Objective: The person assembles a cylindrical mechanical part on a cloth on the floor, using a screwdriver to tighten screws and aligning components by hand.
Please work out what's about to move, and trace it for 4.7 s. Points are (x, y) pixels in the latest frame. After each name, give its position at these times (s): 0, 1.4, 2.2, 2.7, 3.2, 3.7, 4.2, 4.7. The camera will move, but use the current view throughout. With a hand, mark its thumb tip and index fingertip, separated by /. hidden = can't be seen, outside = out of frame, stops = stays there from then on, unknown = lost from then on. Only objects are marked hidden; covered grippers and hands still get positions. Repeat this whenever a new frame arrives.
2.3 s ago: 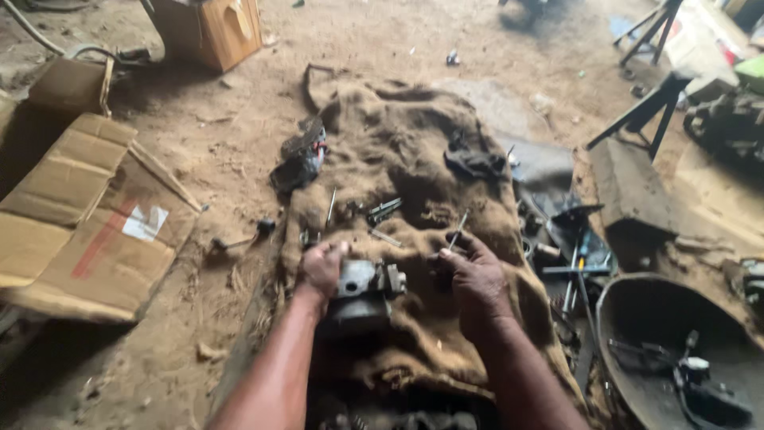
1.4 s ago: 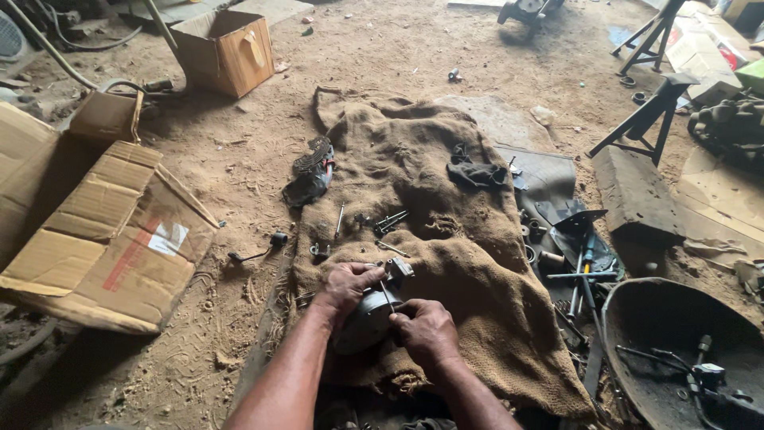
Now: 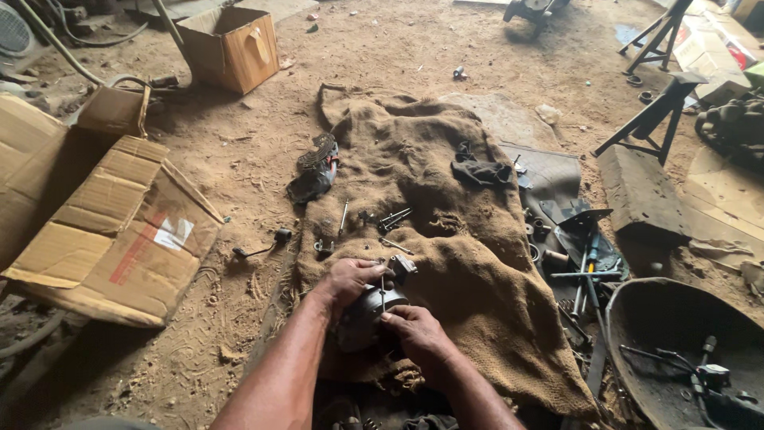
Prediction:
long thin steel bolt: (383, 295) (389, 272) (384, 268) (379, 276) (384, 281) (386, 285) (386, 288) (403, 286)
left hand: (385, 267)/(393, 272) (389, 259)/(392, 265) (395, 268)/(390, 273) (378, 259)/(377, 263) (375, 255)/(375, 257) (376, 259)/(374, 256) (382, 263)/(382, 262) (398, 284)/(384, 286)
right hand: (382, 313)/(374, 322) (389, 296)/(400, 303) (385, 283)/(387, 282) (410, 293)/(410, 298) (395, 305)/(393, 300) (400, 306)/(394, 294) (396, 302)/(394, 293) (405, 286)/(407, 276)

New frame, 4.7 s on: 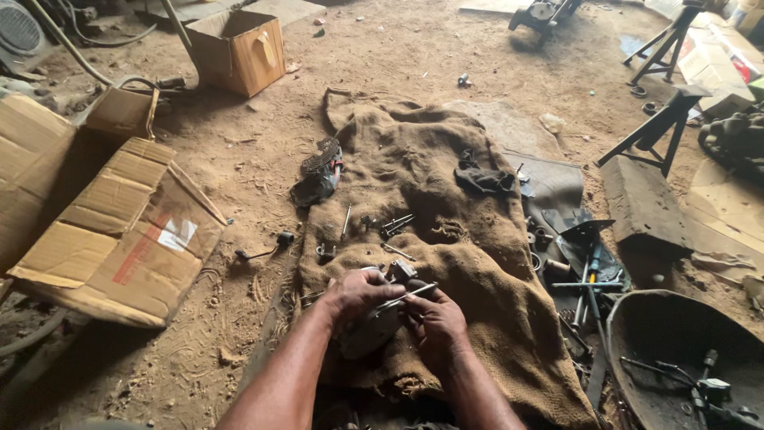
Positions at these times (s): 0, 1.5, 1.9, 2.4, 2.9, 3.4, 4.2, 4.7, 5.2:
cylindrical metal pump housing: (372, 320) (374, 316) (374, 316) (373, 316) (374, 316) (374, 316) (391, 320) (393, 321) (378, 323)
long thin steel bolt: (408, 295) (414, 330) (411, 330) (409, 328) (405, 316) (402, 319) hidden hidden hidden
left hand: (403, 293)/(389, 294) (381, 273)/(385, 270) (381, 274)/(385, 270) (383, 275)/(384, 272) (368, 296)/(379, 279) (382, 301)/(363, 260) (383, 357)/(383, 280) (380, 350)/(395, 281) (365, 355)/(359, 281)
right hand: (410, 295)/(412, 285) (427, 349)/(426, 349) (423, 352)/(421, 353) (423, 344)/(419, 347) (408, 317)/(408, 314) (410, 330)/(409, 331) (436, 334)/(432, 337) (425, 314)/(425, 326) (449, 308)/(441, 304)

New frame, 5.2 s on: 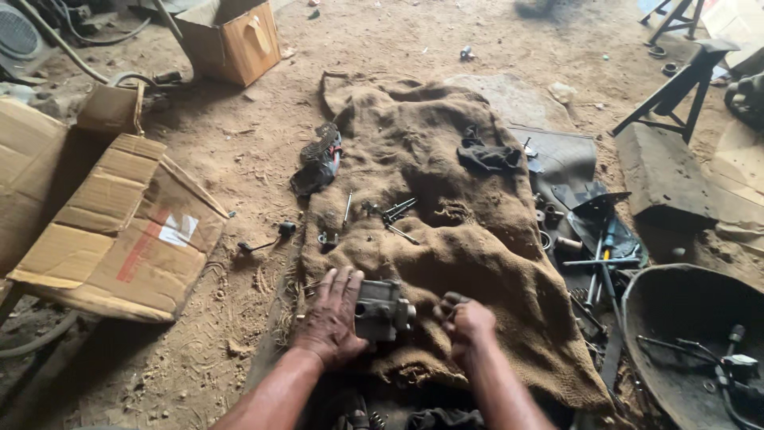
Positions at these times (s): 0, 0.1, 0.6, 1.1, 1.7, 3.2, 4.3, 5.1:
cylindrical metal pump housing: (375, 309) (381, 313) (396, 314) (390, 313) stops
left hand: (363, 341)/(354, 268) (364, 341)/(370, 274) (379, 347)/(391, 280) (378, 341)/(395, 277) (398, 336)/(398, 280) (397, 340)/(398, 283) (390, 346)/(397, 280) (391, 342)/(395, 280)
right hand: (450, 291)/(441, 288) (456, 290)/(449, 280) (442, 285)/(440, 279) (413, 288)/(413, 280) (411, 290)/(413, 285) (416, 290)/(418, 292) (441, 271)/(423, 288) (438, 272)/(421, 290)

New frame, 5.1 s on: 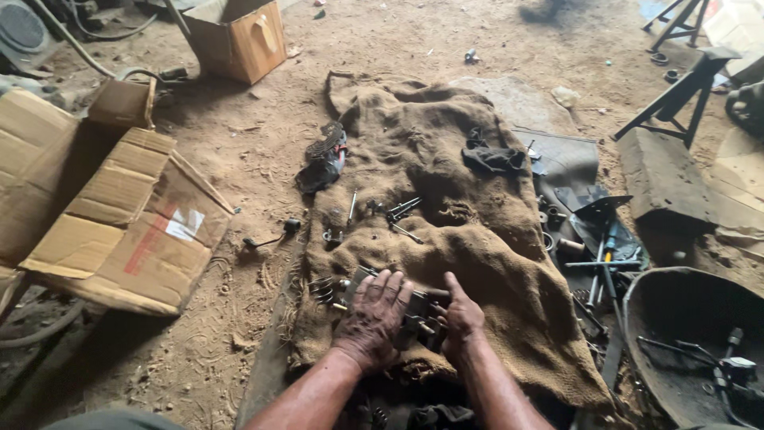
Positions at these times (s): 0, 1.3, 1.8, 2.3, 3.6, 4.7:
left hand: (401, 343)/(405, 281) (403, 328)/(416, 286) (420, 326)/(422, 287) stops
right hand: (447, 273)/(429, 291) (435, 295)/(432, 290) (436, 297)/(433, 295) (436, 298)/(436, 296) (437, 296)/(437, 296) (434, 288)/(436, 298)

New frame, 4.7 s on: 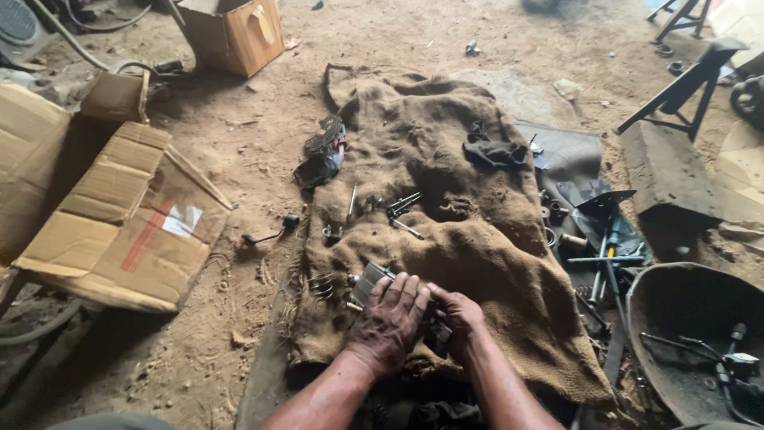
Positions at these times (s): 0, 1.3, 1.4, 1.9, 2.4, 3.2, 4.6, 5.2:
cylindrical metal pump housing: (398, 306) (394, 306) (395, 306) (395, 305) (393, 306) (393, 287) (386, 283) (378, 290)
long thin steel bolt: (407, 228) (407, 228) (407, 228) (407, 228) (407, 228) (407, 228) (396, 236) (450, 237)
left hand: (417, 327)/(423, 286) (411, 323)/(420, 282) (410, 326)/(418, 283) (409, 324)/(419, 283) (413, 321)/(420, 283) (405, 317)/(383, 250) (406, 302)/(377, 254) (403, 309)/(376, 263)
right hand: (432, 284)/(434, 294) (433, 285)/(433, 291) (438, 294)/(433, 289) (436, 292)/(433, 289) (433, 289)/(430, 288) (446, 253)/(445, 254) (411, 253)/(413, 249) (454, 262)/(445, 259)

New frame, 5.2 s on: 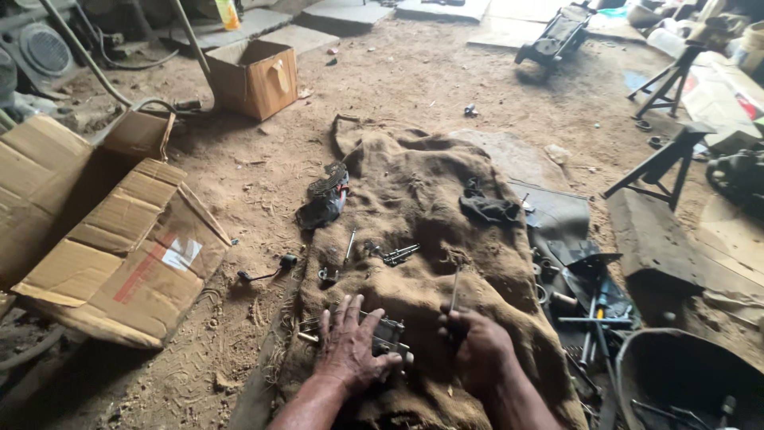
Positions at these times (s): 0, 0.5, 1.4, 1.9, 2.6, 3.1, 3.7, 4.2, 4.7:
cylindrical metal pump housing: (377, 339) (387, 350) (364, 363) (383, 357) (459, 367) (421, 375) stops
long thin steel bolt: (454, 290) (446, 328) (465, 327) (491, 310) (521, 313) (449, 312) (430, 329) (425, 355) (423, 356)
left hand: (401, 362)/(377, 310) (409, 375)/(389, 324) (358, 372)/(382, 333) (376, 340)/(370, 336) (444, 380)/(437, 309) (428, 268)/(440, 273) (415, 278)/(411, 282) (417, 300)/(413, 302) (418, 300)/(419, 299)
right hand: (456, 315)/(447, 311) (433, 349)/(427, 340) (453, 346)/(447, 337) (479, 324)/(471, 318) (504, 327)/(503, 322) (454, 337)/(446, 329) (426, 347)/(426, 348) (415, 348)/(414, 353) (413, 345)/(409, 347)

